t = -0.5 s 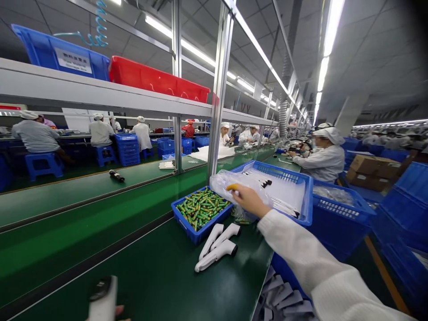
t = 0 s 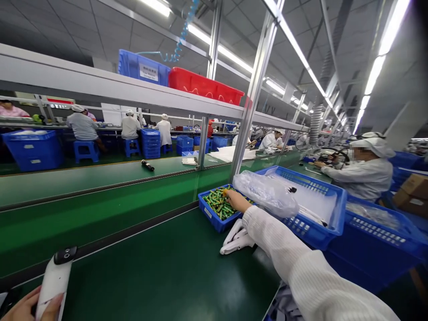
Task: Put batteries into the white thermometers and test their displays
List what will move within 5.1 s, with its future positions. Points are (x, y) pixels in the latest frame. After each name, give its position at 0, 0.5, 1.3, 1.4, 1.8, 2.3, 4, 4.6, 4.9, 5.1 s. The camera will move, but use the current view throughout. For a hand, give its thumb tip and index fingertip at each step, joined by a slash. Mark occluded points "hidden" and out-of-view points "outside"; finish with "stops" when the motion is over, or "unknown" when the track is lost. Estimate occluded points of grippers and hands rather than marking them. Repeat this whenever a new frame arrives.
white thermometer: hidden (82, 305) (108, 299) (110, 301) (96, 300) (102, 300) (73, 296) stops
white thermometer: (237, 244) (237, 244) (237, 244) (237, 244) (237, 244) (237, 244) (237, 244) (231, 253) (190, 289) (184, 302)
pair of green batteries: hidden (211, 198) (146, 304) (145, 305) (130, 319) (132, 311) outside stops
pair of green batteries: hidden hidden hidden hidden hidden hidden hidden hidden (217, 192) (198, 197)
right hand: (223, 200)/(224, 196) (205, 193)/(210, 196) (130, 304)/(133, 298) (130, 304)/(130, 301) (124, 315)/(120, 319) outside/(122, 309) (217, 199)/(217, 194) (219, 197)/(220, 196) (215, 190)/(217, 190) (201, 192)/(200, 191)

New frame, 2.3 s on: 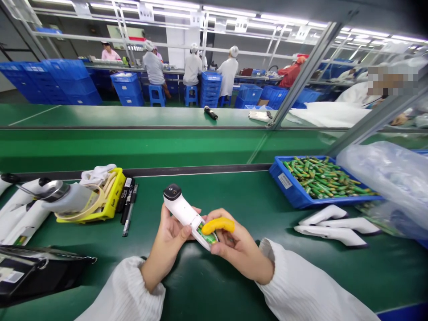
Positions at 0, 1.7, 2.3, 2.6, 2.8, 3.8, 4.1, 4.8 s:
white thermometer: (189, 217) (165, 200) stops
white thermometer: (331, 233) (331, 233) (323, 242) (256, 245) (250, 252) (203, 222) (202, 224) (199, 216)
pair of green batteries: (208, 235) (163, 213) stops
pair of green batteries: hidden hidden hidden (328, 161) (309, 159) (221, 233) (216, 234) (215, 229)
right hand: (209, 246)/(206, 234) (309, 170)/(312, 164) (316, 169)/(317, 168) (324, 158)/(324, 158) (317, 153)/(305, 151) (214, 230)/(221, 232) (212, 234)/(213, 241) (225, 223)/(219, 226)

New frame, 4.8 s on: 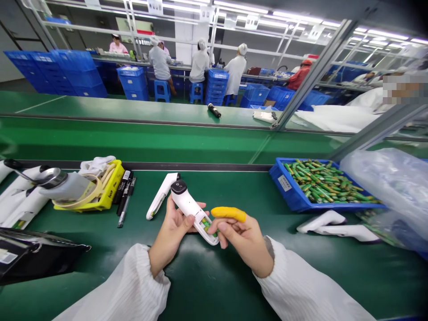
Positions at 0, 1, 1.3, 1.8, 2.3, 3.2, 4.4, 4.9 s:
white thermometer: (194, 212) (189, 208) (187, 208) (196, 216) (190, 208) (197, 185) stops
white thermometer: (322, 221) (322, 221) (322, 221) (322, 221) (322, 221) (324, 229) (204, 214) (202, 217)
pair of green batteries: (209, 226) (207, 221) (205, 225) (205, 234) (185, 218) (187, 216) hidden hidden
pair of green batteries: hidden hidden hidden hidden hidden hidden (225, 221) (218, 229)
left hand: (196, 212)/(186, 195) (191, 207)/(176, 188) (190, 209)/(177, 189) (198, 215)/(191, 192) (194, 212)/(185, 188) (320, 254)/(335, 243) (206, 212)/(199, 194) (209, 222)/(188, 192)
right hand: (218, 221)/(212, 223) (217, 225)/(214, 221) (205, 238)/(211, 233) (198, 248)/(201, 231) (205, 238)/(211, 235) (311, 176)/(311, 175) (226, 218)/(229, 210) (217, 233)/(216, 236)

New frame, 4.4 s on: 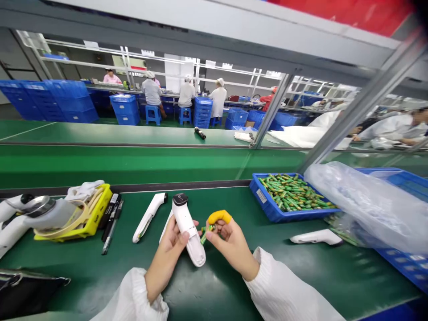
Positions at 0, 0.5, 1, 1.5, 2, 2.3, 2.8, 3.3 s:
white thermometer: (189, 230) (187, 233) (187, 230) (186, 228) (179, 224) (181, 224) (179, 223) (183, 228)
pair of green batteries: (206, 234) (201, 244) (201, 245) (201, 242) (196, 242) (195, 240) (195, 240) (196, 246)
left hand: (188, 227)/(184, 212) (191, 236)/(174, 209) (191, 231)/(178, 212) (189, 230)/(177, 212) (185, 227)/(171, 209) (188, 230)/(168, 204) (188, 229)/(167, 205) (190, 235)/(177, 211)
right hand: (206, 231)/(209, 223) (199, 247)/(198, 249) (211, 228)/(207, 234) (215, 226)/(211, 220) (197, 255)/(202, 250) (197, 249)/(199, 250) (202, 247)/(200, 249) (194, 256)/(202, 248)

